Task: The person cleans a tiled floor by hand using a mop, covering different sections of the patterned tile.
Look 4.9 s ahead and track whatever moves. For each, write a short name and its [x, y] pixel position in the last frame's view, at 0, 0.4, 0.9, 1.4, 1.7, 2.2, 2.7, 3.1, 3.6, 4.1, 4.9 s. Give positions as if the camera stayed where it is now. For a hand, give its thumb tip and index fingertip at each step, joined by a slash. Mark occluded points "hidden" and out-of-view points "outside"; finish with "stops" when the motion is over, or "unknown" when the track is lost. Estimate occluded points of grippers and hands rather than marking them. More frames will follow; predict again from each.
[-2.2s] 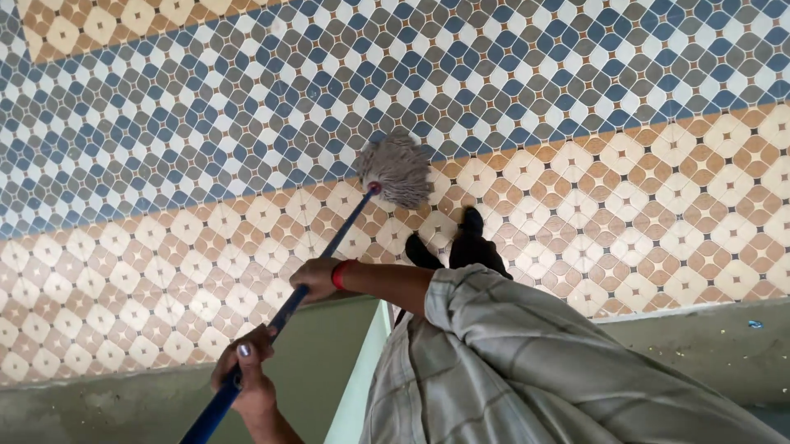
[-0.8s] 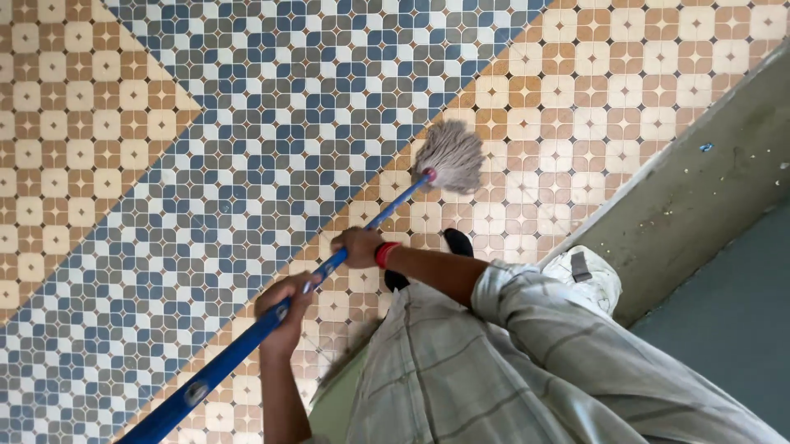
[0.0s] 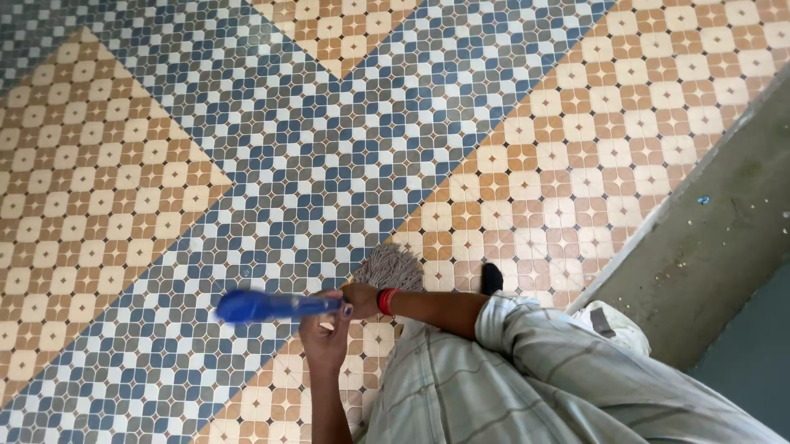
blue-handled string mop: [343, 300] [375, 240] [379, 142] outside outside outside outside outside outside outside outside
left hand: [343, 304]/[334, 294] [379, 258]/[349, 247] [386, 171]/[359, 158] outside/[511, 8] outside outside outside outside outside outside outside
right hand: [332, 319]/[338, 311] [356, 258]/[363, 259] [356, 137]/[365, 152] outside outside outside outside outside outside outside outside

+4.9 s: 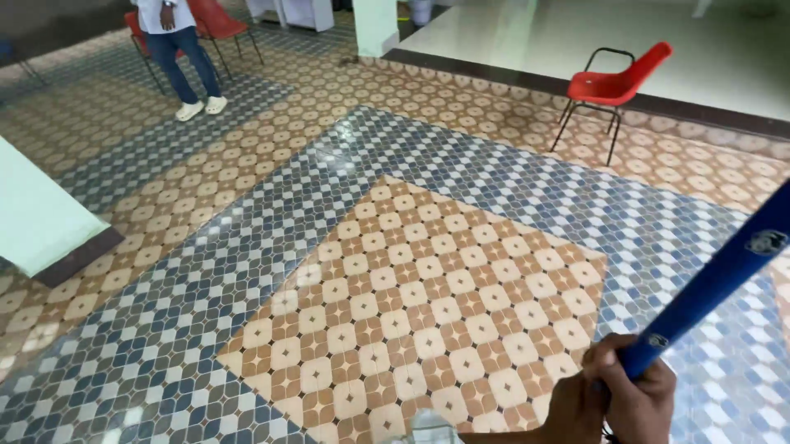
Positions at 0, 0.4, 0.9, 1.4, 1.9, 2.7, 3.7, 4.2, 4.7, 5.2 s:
blue-handled string mop: [630, 364] [570, 190] [530, 73] [514, 35] [533, 2] [556, 7] [539, 19] [537, 29] [532, 29] [520, 47]
red plastic chair with black metal arms: [611, 86] [611, 86] [611, 86] [611, 86] [611, 86] [611, 86] [611, 86] [611, 86] [625, 79] [606, 84]
left hand: [602, 381]/[615, 384] [559, 194]/[559, 195] [522, 75]/[513, 76] [507, 28]/[504, 31] [533, 0]/[528, 4] [563, 11]/outside [545, 16]/[542, 20] [536, 16]/[534, 21] [536, 25]/[533, 28] [531, 18]/[528, 23]
right hand: [607, 360]/[601, 355] [575, 157]/[565, 143] [545, 63]/[523, 64] [530, 34]/[513, 37] outside outside [567, 81]/[570, 90] [639, 90]/[652, 98] [581, 94]/[583, 97] [515, 69]/[518, 72]

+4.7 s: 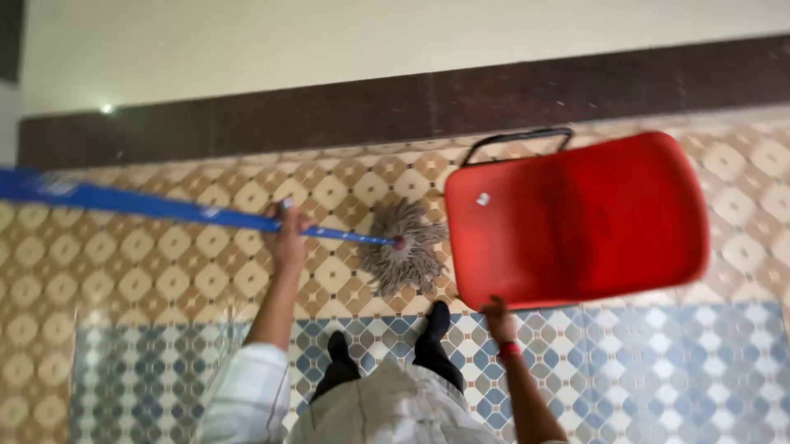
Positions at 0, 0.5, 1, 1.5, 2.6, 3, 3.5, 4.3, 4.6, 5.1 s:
blue-handled string mop: [286, 227] [289, 259] [135, 328] [237, 291] [128, 307] [207, 305] [274, 328] outside [75, 434] [242, 434]
red plastic chair with black metal arms: [570, 224] [546, 232] stops
left hand: [285, 204]/[285, 211] [260, 250]/[261, 267] [29, 374]/[41, 376] [148, 322]/[158, 325] [16, 327]/[36, 334] [113, 314]/[129, 323] [227, 347]/[228, 339] outside outside outside
right hand: [486, 299]/[491, 290] [311, 262]/[320, 248] [177, 324]/[175, 319] [272, 283]/[275, 280] [164, 308]/[172, 297] [234, 305]/[243, 297] [295, 312]/[297, 306] outside/[53, 434] [105, 431]/[114, 420] [276, 408]/[277, 397]

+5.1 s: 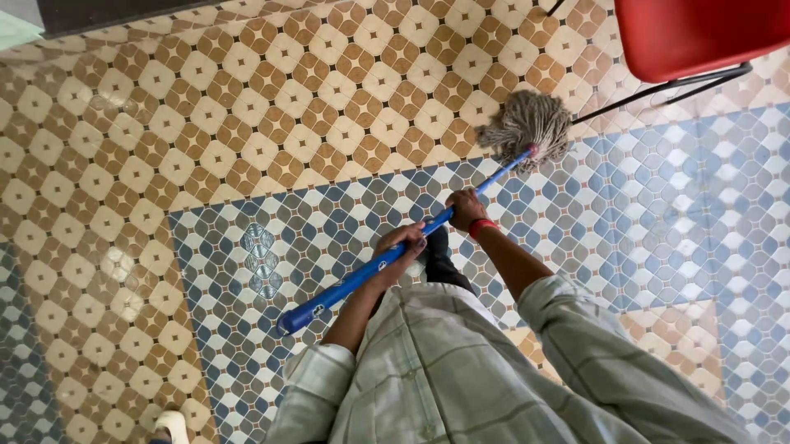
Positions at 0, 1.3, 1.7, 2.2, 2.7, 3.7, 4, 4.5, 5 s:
blue-handled string mop: [444, 217] [328, 320] [523, 319] [352, 417] outside outside outside outside outside
left hand: [420, 241]/[420, 232] [261, 353]/[269, 356] [512, 367]/[508, 358] outside outside outside outside outside outside
right hand: [446, 212]/[445, 203] [343, 317]/[345, 306] [515, 300]/[517, 284] [363, 378]/[356, 375] outside outside outside outside outside/[495, 438]

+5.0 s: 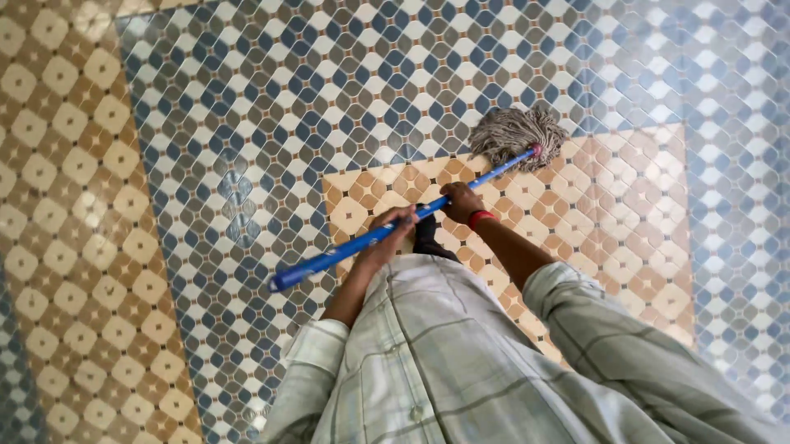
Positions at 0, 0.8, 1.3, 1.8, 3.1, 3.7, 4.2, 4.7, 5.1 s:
blue-handled string mop: [438, 205] [266, 332] [243, 379] [421, 309] outside [399, 419] outside outside outside
left hand: [410, 219]/[410, 224] [205, 404]/[213, 397] outside [382, 338]/[387, 341] outside outside outside outside outside
right hand: [440, 207]/[441, 195] [275, 319]/[274, 310] [255, 374]/[257, 359] [420, 301]/[425, 290] outside [402, 403]/[406, 392] [461, 426]/[458, 417] outside outside

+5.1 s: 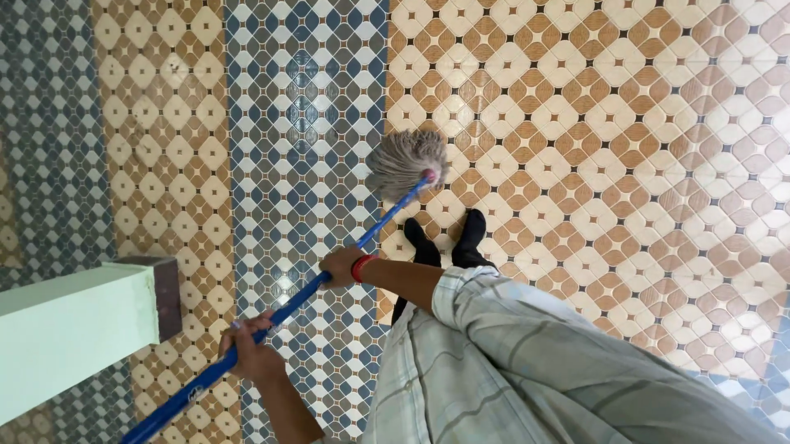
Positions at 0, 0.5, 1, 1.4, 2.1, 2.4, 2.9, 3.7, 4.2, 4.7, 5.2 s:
blue-handled string mop: [323, 277] [503, 244] [389, 284] [290, 353] [469, 353] [535, 399] [401, 405] [411, 395] [505, 443] outside outside
left hand: [241, 321]/[252, 327] [468, 251]/[468, 252] [344, 325]/[352, 317] [225, 421]/[238, 420] [441, 379]/[445, 379] outside outside [349, 431]/[354, 437] outside outside outside
right hand: [326, 286]/[334, 273] [501, 239]/[507, 234] [400, 270]/[396, 265] [296, 341]/[300, 329] [470, 339]/[481, 330] [532, 369]/[537, 360] [404, 365]/[399, 359] [414, 384]/[418, 369] [507, 405]/[511, 401] [352, 438]/[351, 432] outside

